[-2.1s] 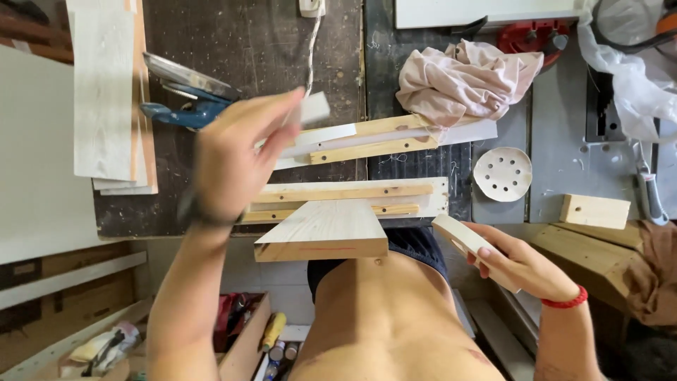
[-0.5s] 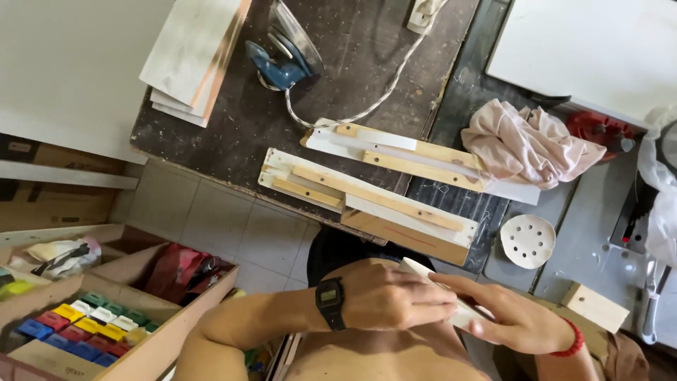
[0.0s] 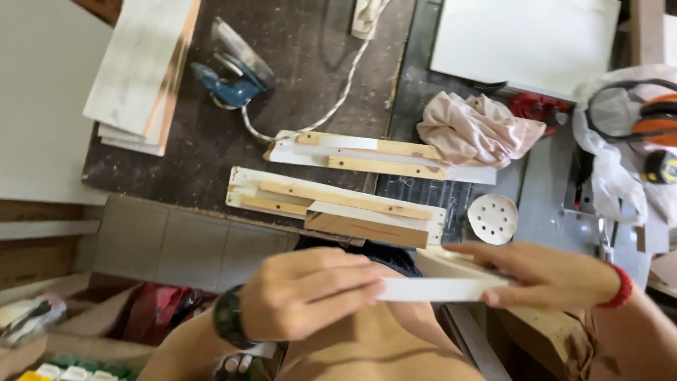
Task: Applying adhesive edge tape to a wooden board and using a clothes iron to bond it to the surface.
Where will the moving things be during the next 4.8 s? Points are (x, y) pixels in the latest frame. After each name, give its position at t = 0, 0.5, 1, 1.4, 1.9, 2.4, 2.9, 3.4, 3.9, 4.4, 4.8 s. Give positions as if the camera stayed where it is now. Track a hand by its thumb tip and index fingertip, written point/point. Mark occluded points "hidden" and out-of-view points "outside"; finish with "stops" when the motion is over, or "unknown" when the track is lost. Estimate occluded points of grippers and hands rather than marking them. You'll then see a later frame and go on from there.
roll of white edge tape: (465, 267) (455, 232) (449, 223) (448, 224) (447, 224) (446, 229) (446, 225) (442, 229) (425, 228) (446, 237) (453, 261)
left hand: (369, 294)/(383, 286) (314, 232)/(316, 216) (313, 235)/(314, 212) (314, 233)/(310, 211) (311, 209)/(307, 208) (308, 213)/(299, 205) (406, 255)/(420, 242) (395, 254)/(421, 243) (398, 255)/(419, 248) (402, 256)/(419, 248) (407, 274)/(416, 253)
right hand: (483, 297)/(438, 248) (449, 250)/(429, 226) (439, 245)/(432, 217) (439, 242)/(430, 220) (435, 241)/(433, 221) (432, 243)/(432, 222) (434, 246)/(434, 224) (439, 246)/(426, 223) (419, 247)/(419, 222) (430, 255)/(453, 244) (465, 261)/(437, 241)

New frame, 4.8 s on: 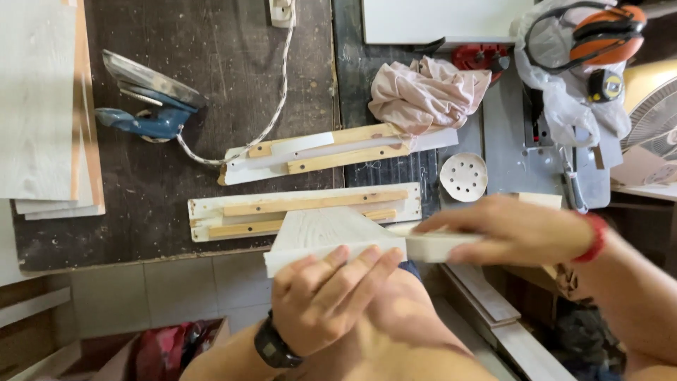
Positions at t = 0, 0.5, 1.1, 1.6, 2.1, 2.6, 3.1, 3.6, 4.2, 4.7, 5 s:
roll of white edge tape: (439, 241) (470, 180) (423, 105) stops
short white edge tape strip: (303, 143) (303, 143) (303, 143) (303, 143) (303, 143) (314, 131) (330, 102) (328, 92) hidden hidden hidden
short white edge tape strip: (333, 254) (338, 257) (275, 268) (253, 133) (315, 136) (313, 129) (330, 101) (328, 92) (311, 91) stops
left hand: (397, 283)/(400, 260) (389, 262)/(403, 257) (380, 256)/(395, 258) (261, 146)/(258, 127) (315, 150)/(322, 132) (310, 142)/(313, 124) (322, 113)/(332, 93) (318, 101)/(329, 76) (267, 138)/(259, 122) (267, 164)/(254, 149) (268, 171)/(253, 155)
right hand: (451, 248)/(418, 227) (478, 194)/(470, 171) (411, 144)/(410, 115) (421, 153)/(427, 132) (416, 221)/(419, 207) (410, 216)/(411, 201) (396, 222)/(396, 205) (405, 248)/(407, 231) (651, 362)/(585, 347) unknown

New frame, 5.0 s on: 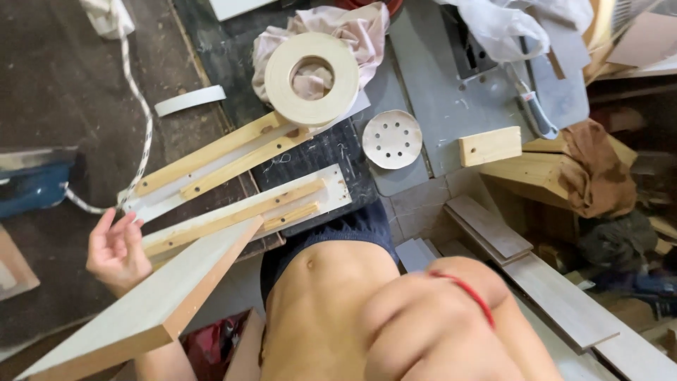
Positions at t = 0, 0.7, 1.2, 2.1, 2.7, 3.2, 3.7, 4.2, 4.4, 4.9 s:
roll of white edge tape: (311, 79) (311, 79) (313, 79) (469, 87) (448, 78) stops
short white edge tape strip: (190, 99) (190, 99) (190, 99) (190, 99) (190, 99) (188, 102) (138, 98) (94, 318) (125, 268) outside
left hand: (129, 224)/(110, 211) (144, 241)/(127, 232) (175, 262)/(153, 249) (182, 253)/(165, 237) (169, 269)/(155, 257) (159, 304)/(149, 295) (103, 324)/(92, 313) outside/(1, 374) outside/(40, 365) outside
right hand: outside/(455, 377) (466, 181)/(496, 161) (340, 73)/(363, 74) (492, 100)/(514, 100) (459, 91)/(486, 89) (213, 106)/(201, 88) (169, 111)/(154, 97) (137, 330)/(121, 306) (169, 301)/(155, 286) outside/(63, 380)

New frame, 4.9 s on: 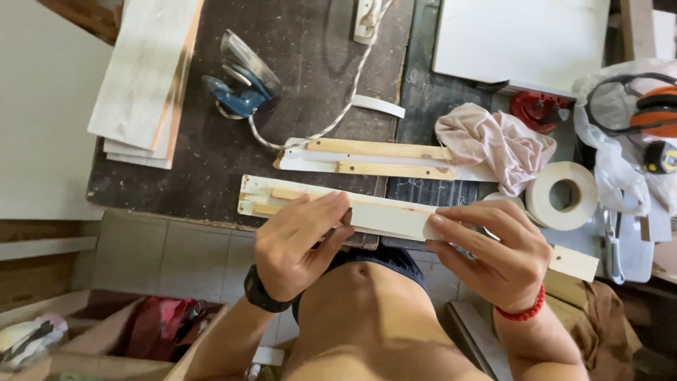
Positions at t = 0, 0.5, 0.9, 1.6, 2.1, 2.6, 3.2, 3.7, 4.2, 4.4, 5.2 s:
short white edge tape strip: (389, 221) (399, 227) (394, 230) (409, 230) stops
pale pink cloth: (494, 145) (494, 145) (494, 145) (494, 139) outside outside (442, 323) (439, 337) (392, 322) (408, 316) (392, 325)
left hand: (351, 227)/(347, 207) (353, 233)/(353, 207) (346, 233)/(344, 214) (281, 240)/(278, 207) (383, 332)/(382, 321) outside/(445, 378) (447, 348)/(443, 346) (452, 358)/(450, 333) (412, 315)/(413, 324) (393, 335)/(395, 297) (392, 341)/(392, 311)
right hand: (430, 234)/(434, 223) (444, 246)/(444, 228) (448, 249)/(442, 231) (522, 166)/(522, 165) (610, 338)/(610, 332) outside (475, 360)/(467, 365) (465, 340)/(460, 335) (437, 325)/(445, 306) (451, 317)/(456, 304) (443, 315)/(436, 312)

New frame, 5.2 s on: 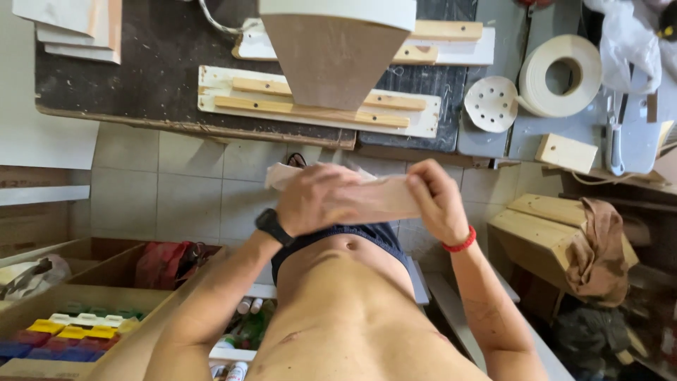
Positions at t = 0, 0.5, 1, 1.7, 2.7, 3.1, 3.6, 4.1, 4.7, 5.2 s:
pale pink cloth: (360, 197) (365, 208) (415, 129) (362, 74) (342, 97) (344, 101) (346, 105) (348, 106) (344, 108) (366, 103)
left hand: (359, 212)/(358, 181) (324, 226)/(310, 211) outside (314, 11)/outside (268, 8)/(281, 1) (253, 14)/(272, 15) (262, 7)/(276, 15) (257, 30)/(276, 15) (258, 49)/(273, 21) outside
right hand: (411, 176)/(405, 176) (401, 216)/(404, 207) (575, 149)/(585, 144) (342, 28)/(353, 0) (392, 32)/(374, 15) (405, 30)/(395, 23) (410, 26)/(402, 26) (411, 41)/(404, 32) (407, 60)/(402, 41) (452, 34)/outside

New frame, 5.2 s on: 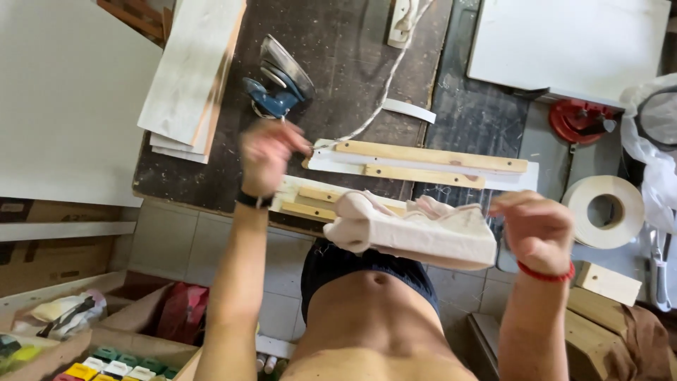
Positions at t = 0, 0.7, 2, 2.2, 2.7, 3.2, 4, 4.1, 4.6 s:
blue clothes iron: (278, 79) (281, 75) (489, 259) (490, 262) (515, 265) (518, 256) (520, 258) (522, 265) (511, 270)
left hand: (270, 149)/(294, 133) (268, 85)/(260, 91) (464, 267)/(439, 249) (462, 267)/(429, 253) (502, 269)/(453, 261) (458, 266)/(442, 264) (478, 271)/(445, 262) (508, 274)/(449, 252) (512, 268)/(456, 255)
right hand: (524, 248)/(515, 213) (537, 323)/(534, 313) (482, 276)/(471, 267) (459, 271)/(452, 261) (430, 267)/(425, 261) (461, 272)/(455, 266) (580, 293)/(600, 263) (580, 294)/(601, 265) (441, 265)/(466, 214)

